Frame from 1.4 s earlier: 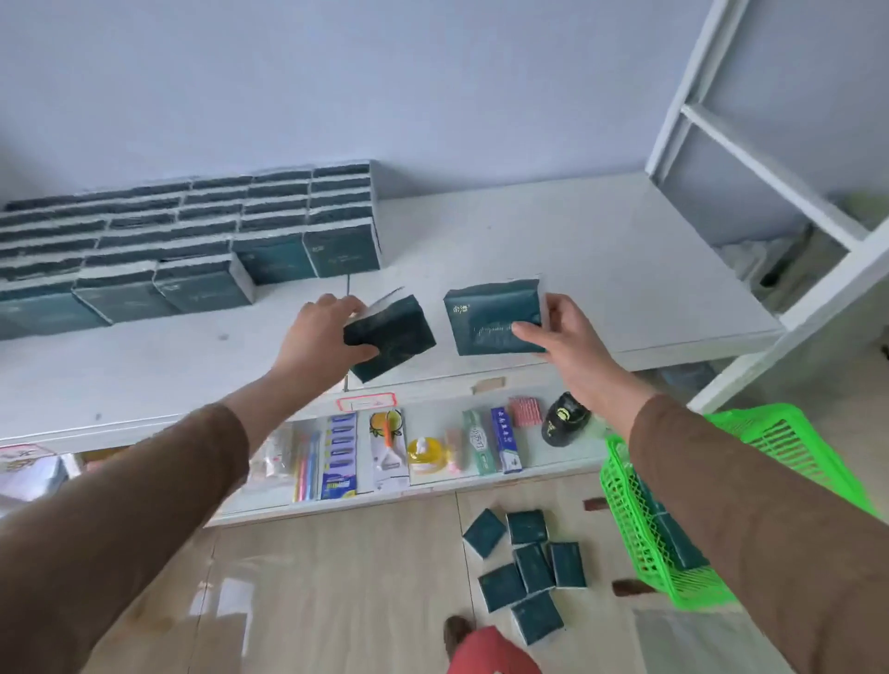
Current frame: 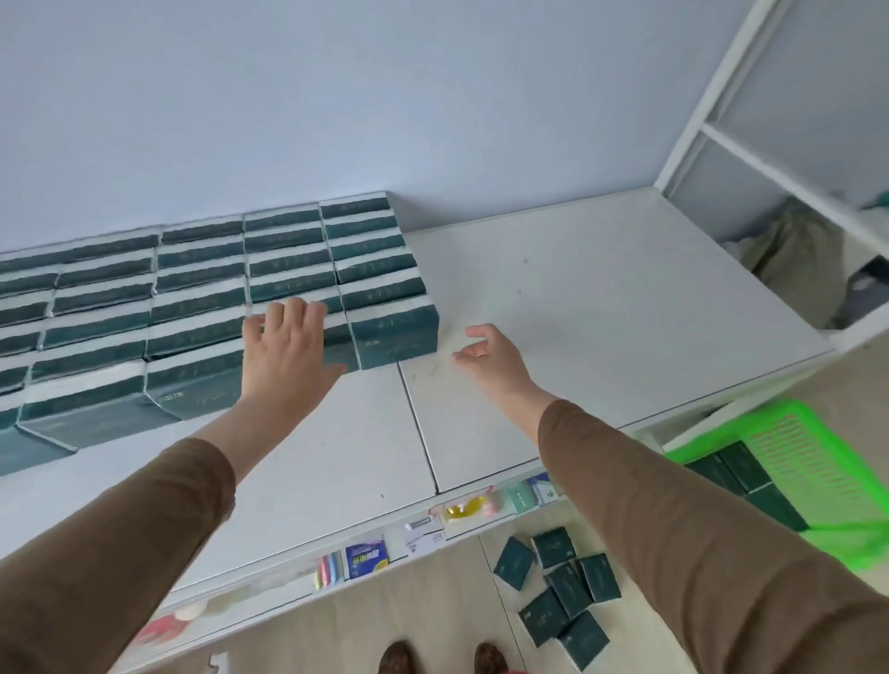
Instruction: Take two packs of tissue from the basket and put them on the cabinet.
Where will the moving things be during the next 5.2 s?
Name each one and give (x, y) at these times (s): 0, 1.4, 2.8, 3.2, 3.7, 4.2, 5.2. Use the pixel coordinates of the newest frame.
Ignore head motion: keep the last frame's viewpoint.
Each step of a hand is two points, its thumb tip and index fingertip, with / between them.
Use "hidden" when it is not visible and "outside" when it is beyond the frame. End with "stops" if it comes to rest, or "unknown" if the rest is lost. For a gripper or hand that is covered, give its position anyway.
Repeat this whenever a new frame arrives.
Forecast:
dark green tissue pack: (331, 343) hidden hidden (312, 356) stops
dark green tissue pack: hidden (766, 487) (708, 466) (607, 434) (485, 278) (425, 210) (410, 209)
dark green tissue pack: hidden (779, 526) (777, 488) (738, 432) (592, 279) (506, 205) (474, 202)
left hand: (343, 366)/(317, 321) (749, 511)/(752, 490) (715, 482)/(698, 447) (612, 468)/(589, 448) (475, 291)/(466, 258) (411, 208)/(413, 183) (486, 280)/(480, 255)
right hand: (453, 355)/(465, 334) (796, 540)/(798, 525) (793, 514)/(799, 474) (770, 436)/(767, 406) (614, 290)/(627, 262) (522, 212)/(533, 199) (563, 280)/(560, 266)

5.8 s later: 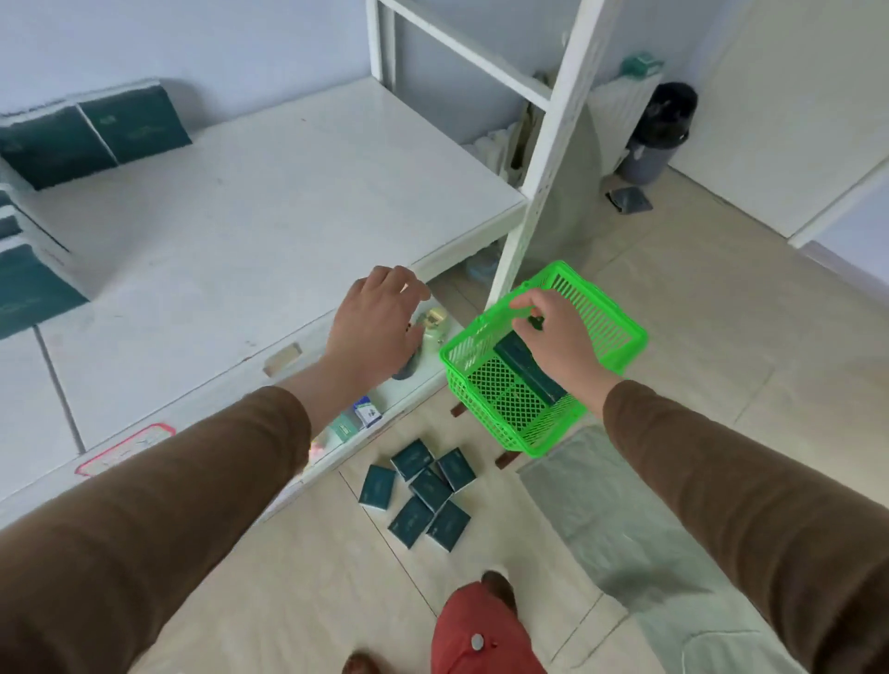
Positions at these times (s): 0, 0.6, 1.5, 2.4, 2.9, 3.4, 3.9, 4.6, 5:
dark green tissue pack: (514, 352) (514, 352) (510, 360) (167, 263) (70, 151) (66, 160) (53, 149) stops
dark green tissue pack: (545, 385) (545, 385) (538, 368) (288, 245) (177, 137) (145, 137) (139, 128) stops
left hand: (417, 325)/(422, 297) (519, 339)/(530, 323) (506, 359)/(499, 345) (138, 295)/(103, 268) (33, 163)/(18, 123) (35, 169)/(3, 125) (68, 184)/(50, 152) (434, 346)/(437, 322) (547, 342)/(549, 323)
right hand: (517, 322)/(512, 311) (563, 361)/(570, 352) (548, 378)/(558, 366) (310, 261)/(329, 209) (199, 150)/(216, 129) (167, 141)/(176, 121) (194, 179)/(203, 157) (512, 343)/(513, 323) (577, 349)/(583, 335)

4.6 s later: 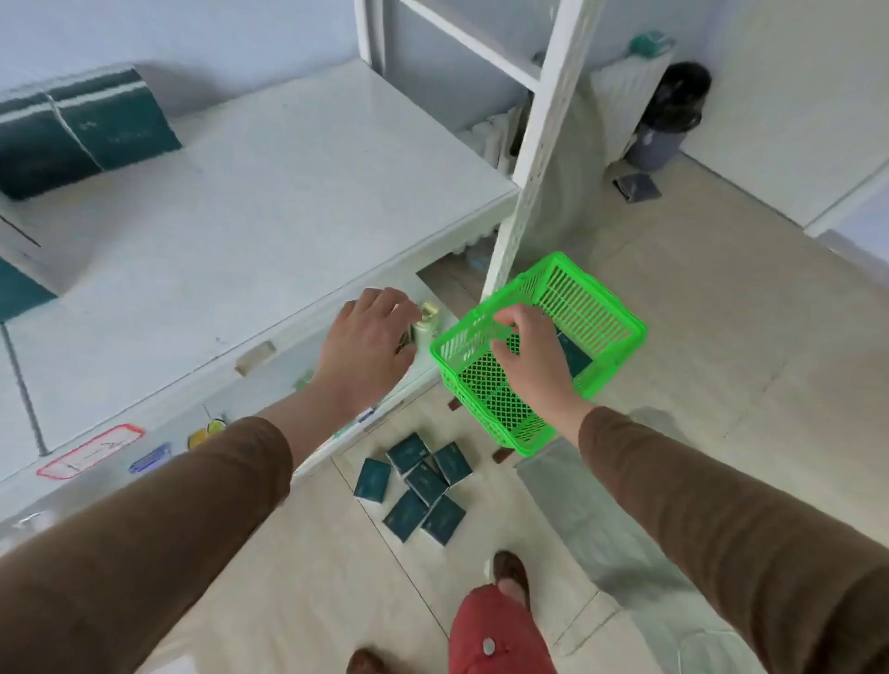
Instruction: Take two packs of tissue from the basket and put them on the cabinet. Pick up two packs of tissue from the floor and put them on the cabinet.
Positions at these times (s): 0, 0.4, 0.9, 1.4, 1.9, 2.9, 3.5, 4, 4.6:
dark green tissue pack: (542, 317) (542, 317) (547, 330) (520, 343) (408, 334) (46, 165) (51, 172) (31, 167) (31, 167)
dark green tissue pack: (572, 354) (572, 354) (557, 347) (546, 348) (477, 318) (135, 128) (118, 140) stops
left hand: (410, 345)/(414, 320) (540, 338)/(542, 317) (533, 327)/(546, 313) (512, 351)/(507, 331) (395, 350)/(379, 330) (11, 173)/outside (13, 182)/outside (33, 235)/(10, 196) (318, 509)/(321, 475)
right hand: (495, 342)/(497, 320) (572, 345)/(580, 330) (570, 351)/(570, 344) (556, 360)/(560, 345) (492, 328)/(499, 305) (169, 143)/(184, 123) (145, 155)/(164, 134) (181, 205)/(191, 178) (418, 452)/(415, 440)

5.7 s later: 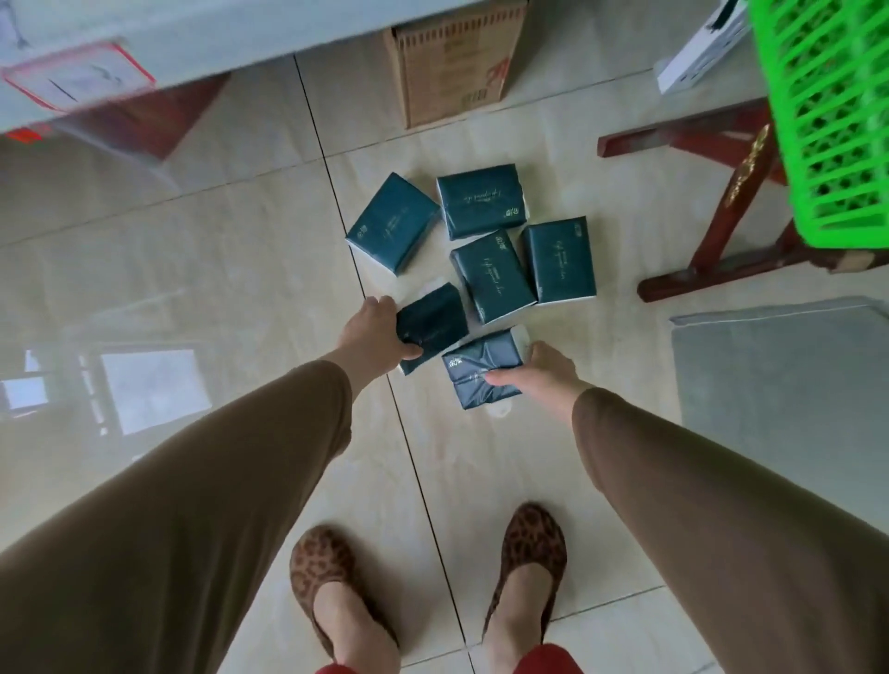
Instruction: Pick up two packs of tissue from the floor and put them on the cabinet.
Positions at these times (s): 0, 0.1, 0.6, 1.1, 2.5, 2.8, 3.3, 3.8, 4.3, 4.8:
dark green tissue pack: (431, 324) (412, 327) hidden hidden hidden hidden hidden hidden hidden hidden
dark green tissue pack: (393, 222) (393, 222) (393, 222) (393, 222) (393, 222) (393, 222) (393, 222) (399, 226) (327, 210) hidden
dark green tissue pack: (560, 260) (560, 260) (560, 260) (560, 260) (560, 260) (560, 260) (560, 260) (556, 257) (600, 203) hidden
left hand: (420, 350)/(395, 322) (401, 343)/(373, 326) unknown

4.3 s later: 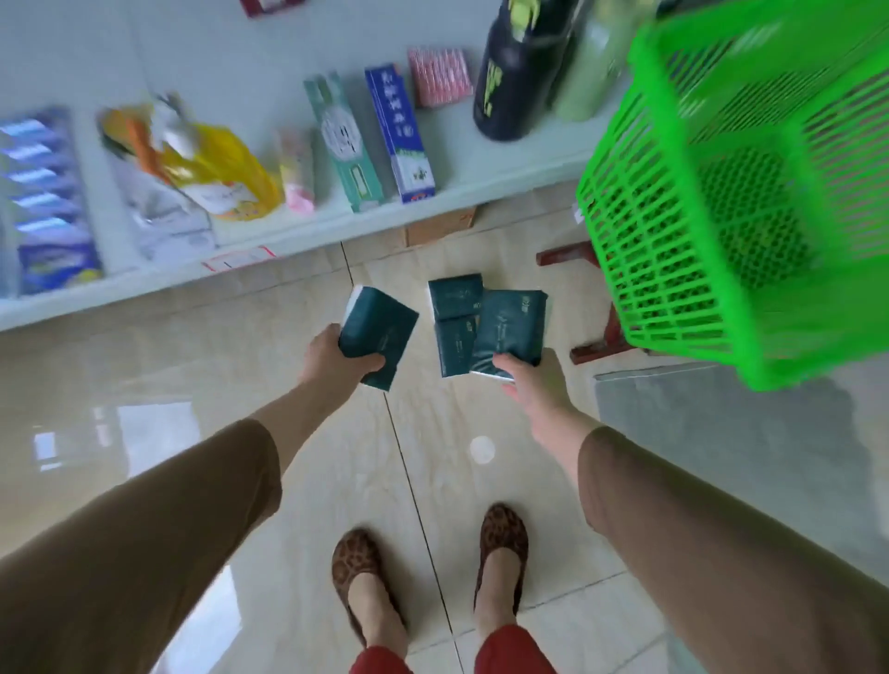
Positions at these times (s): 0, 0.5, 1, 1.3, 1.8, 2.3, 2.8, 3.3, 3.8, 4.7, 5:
dark green tissue pack: (456, 295) (456, 295) (456, 295) (456, 295) (456, 295) (456, 295) (456, 295) (456, 295) (463, 312) (230, 338) hidden
dark green tissue pack: (456, 346) (456, 346) (456, 346) (456, 346) (456, 346) (456, 346) (456, 346) (456, 346) (452, 352) (462, 275) hidden

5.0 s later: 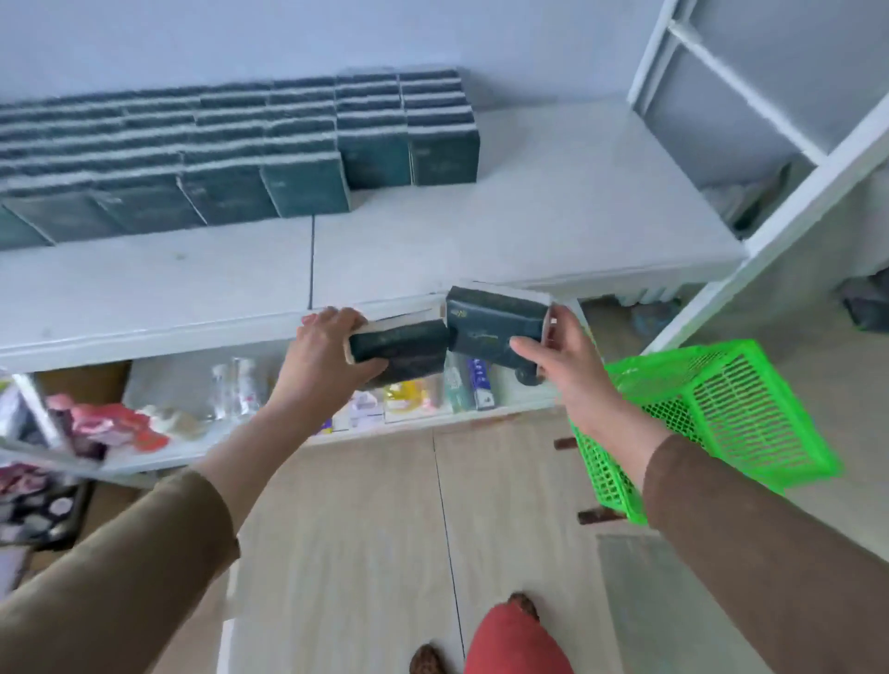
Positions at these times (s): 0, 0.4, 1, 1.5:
dark green tissue pack: (399, 347) (402, 196) (387, 179) (387, 175)
dark green tissue pack: (496, 327) (491, 195) (452, 191) (454, 190)
left hand: (380, 364)/(364, 334) (382, 203)/(375, 171) (374, 183)/(361, 144) (380, 186)/(365, 147)
right hand: (509, 348)/(525, 323) (503, 199)/(520, 186) (456, 192)/(480, 172) (458, 200)/(484, 176)

